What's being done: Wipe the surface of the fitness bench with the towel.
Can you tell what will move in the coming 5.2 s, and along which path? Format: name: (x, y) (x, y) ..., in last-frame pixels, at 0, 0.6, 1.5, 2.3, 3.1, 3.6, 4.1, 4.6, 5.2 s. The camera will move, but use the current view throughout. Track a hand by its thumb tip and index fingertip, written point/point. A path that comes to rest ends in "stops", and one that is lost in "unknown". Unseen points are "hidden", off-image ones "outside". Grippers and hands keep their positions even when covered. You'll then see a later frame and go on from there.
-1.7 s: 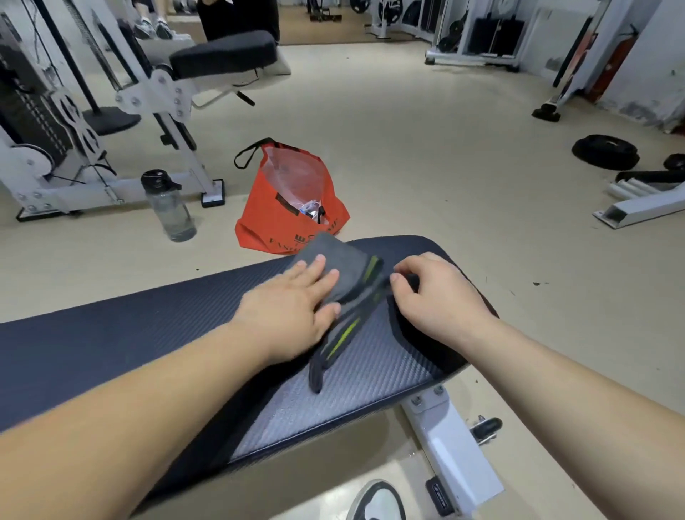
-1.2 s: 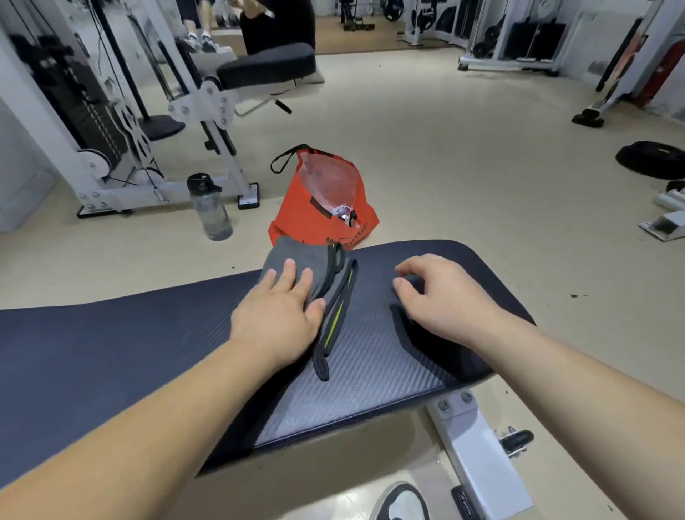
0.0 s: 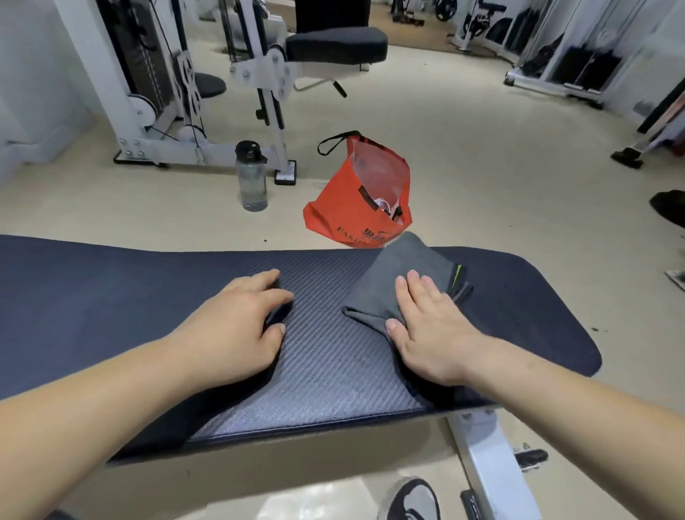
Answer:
grey towel with green stripe: (402, 285) (360, 310) (348, 259) (316, 255) (188, 345) (199, 306) (222, 259) (92, 315) (85, 308)
left hand: (283, 324)/(295, 290) (253, 309)/(271, 292) (214, 290)/(232, 275) (181, 295)/(206, 284) (135, 307)/(149, 313) (46, 373)/(85, 351) (34, 333)/(75, 307) outside outside
right hand: (389, 316)/(402, 276) (340, 351)/(357, 299) (333, 291)/(343, 253) (290, 279)/(289, 248) (156, 418)/(135, 364) (164, 363)/(149, 314) (197, 288)/(202, 251) (86, 361)/(91, 311) (90, 352)/(73, 308)

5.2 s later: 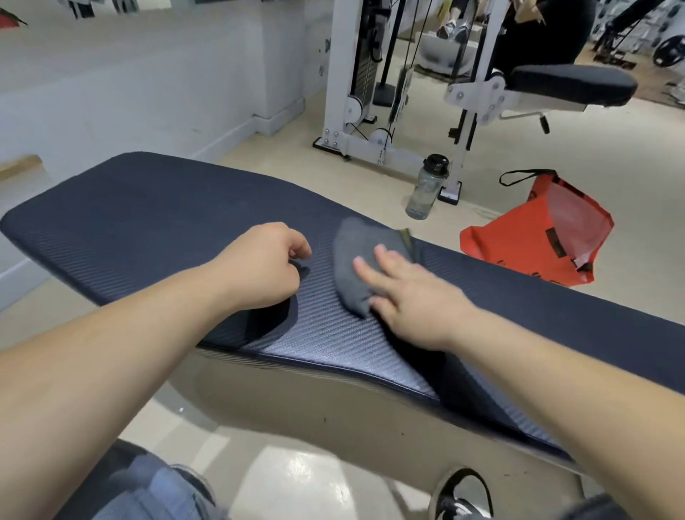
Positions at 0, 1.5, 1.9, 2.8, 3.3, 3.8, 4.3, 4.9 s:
grey towel with green stripe: (372, 262) (343, 230) (334, 229) (207, 244) (209, 251) (308, 214) (230, 197) (127, 173)
left hand: (281, 262)/(309, 255) (223, 251)/(251, 248) (223, 245)/(245, 239) (147, 240)/(166, 231) (154, 247)/(171, 237) (158, 260)/(170, 255) (92, 247)/(112, 236) outside
right hand: (370, 297)/(359, 258) (312, 254)/(330, 222) (310, 257)/(325, 221) (178, 286)/(190, 240) (180, 294)/(197, 246) (287, 241)/(309, 211) (192, 229)/(208, 200) (93, 206)/(106, 181)

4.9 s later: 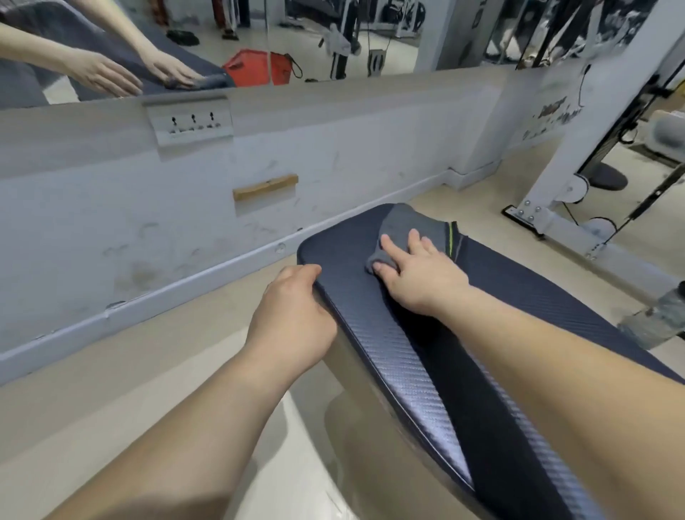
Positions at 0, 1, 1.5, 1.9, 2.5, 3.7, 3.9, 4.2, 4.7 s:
grey towel with green stripe: (413, 238) (504, 261) (556, 285) (622, 332) (451, 228) (338, 345) (342, 341) (316, 310) (317, 321)
left hand: (307, 299)/(316, 259) (361, 298)/(368, 269) (378, 315)/(384, 306) (396, 312)/(389, 305) (365, 295)/(372, 292) (349, 313)/(353, 341) (371, 321)/(349, 328) (338, 281)/(330, 304) (362, 316)/(319, 318)
right hand: (376, 262)/(384, 236) (473, 284)/(474, 261) (521, 304)/(520, 274) (619, 330)/(605, 322) (446, 225)/(443, 229) (380, 410)/(345, 410) (417, 328)/(400, 335) (453, 331)/(439, 339) (598, 484)/(575, 494)

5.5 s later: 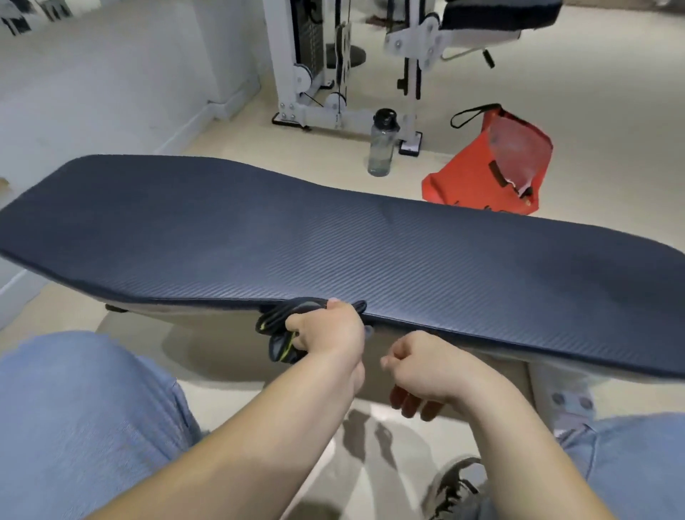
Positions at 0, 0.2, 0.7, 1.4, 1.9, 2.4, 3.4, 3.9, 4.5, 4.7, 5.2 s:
grey towel with green stripe: (300, 324) (409, 342) (510, 362) (661, 364) outside (656, 241) (562, 213) (370, 193) (207, 159) (191, 156) (303, 178)
left hand: (332, 299)/(309, 317) (432, 328)/(403, 330) (486, 321)/(517, 356) (588, 329)/(596, 329) (597, 310)/(597, 297) (607, 305)/(598, 288) (527, 252)/(536, 250) (340, 209)/(351, 208) (200, 190)/(210, 191) (191, 187)/(202, 187) (243, 190)/(257, 190)
right hand: (383, 359)/(389, 377) (436, 405)/(434, 401) (489, 382)/(492, 363) (683, 372)/outside outside (681, 232)/(665, 232) (579, 208)/(575, 212) (379, 183)/(381, 184) (218, 160)/(220, 155) (198, 151)/(207, 152) (308, 167)/(316, 172)

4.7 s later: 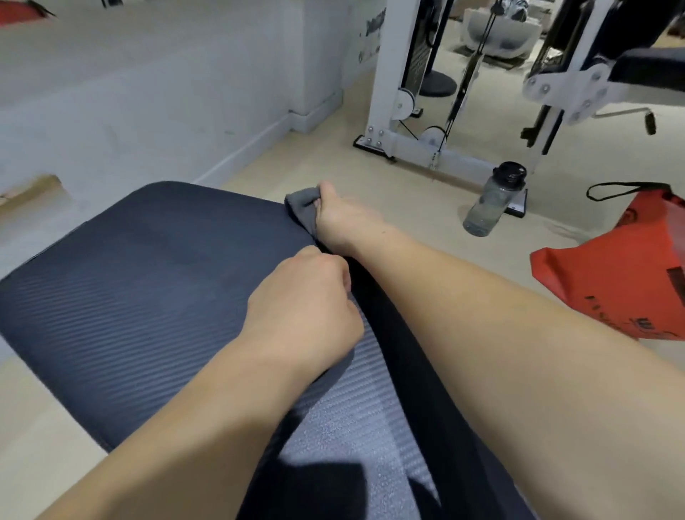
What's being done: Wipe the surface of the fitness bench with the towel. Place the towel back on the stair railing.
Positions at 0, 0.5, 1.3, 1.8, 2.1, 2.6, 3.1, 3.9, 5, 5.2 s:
grey towel with green stripe: (304, 208) (467, 276) (494, 509) outside outside hidden hidden hidden hidden hidden
left hand: (333, 295)/(349, 297) (438, 334)/(457, 334) (444, 504)/outside outside outside unknown
right hand: (317, 204)/(324, 205) (485, 267)/(485, 270) outside outside outside unknown

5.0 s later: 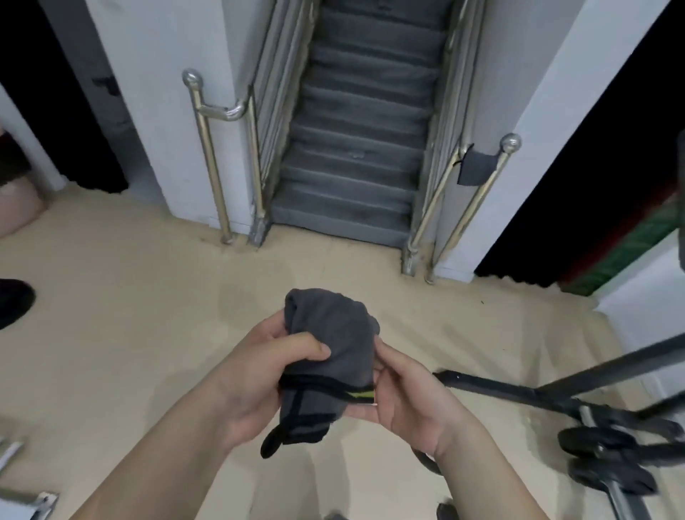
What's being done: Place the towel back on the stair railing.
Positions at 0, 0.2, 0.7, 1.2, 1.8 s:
grey towel with green stripe: (326, 360) (374, 292) (399, 189) (447, 137) (488, 132)
left hand: (325, 353)/(339, 324) (358, 269)/(371, 257) (382, 175)/(388, 172) (436, 128)/(450, 123) (486, 118)/(491, 117)
right hand: (370, 338)/(342, 349) (411, 289)/(393, 291) (426, 179)/(422, 190) (471, 139)/(466, 141) (501, 141)/(499, 141)

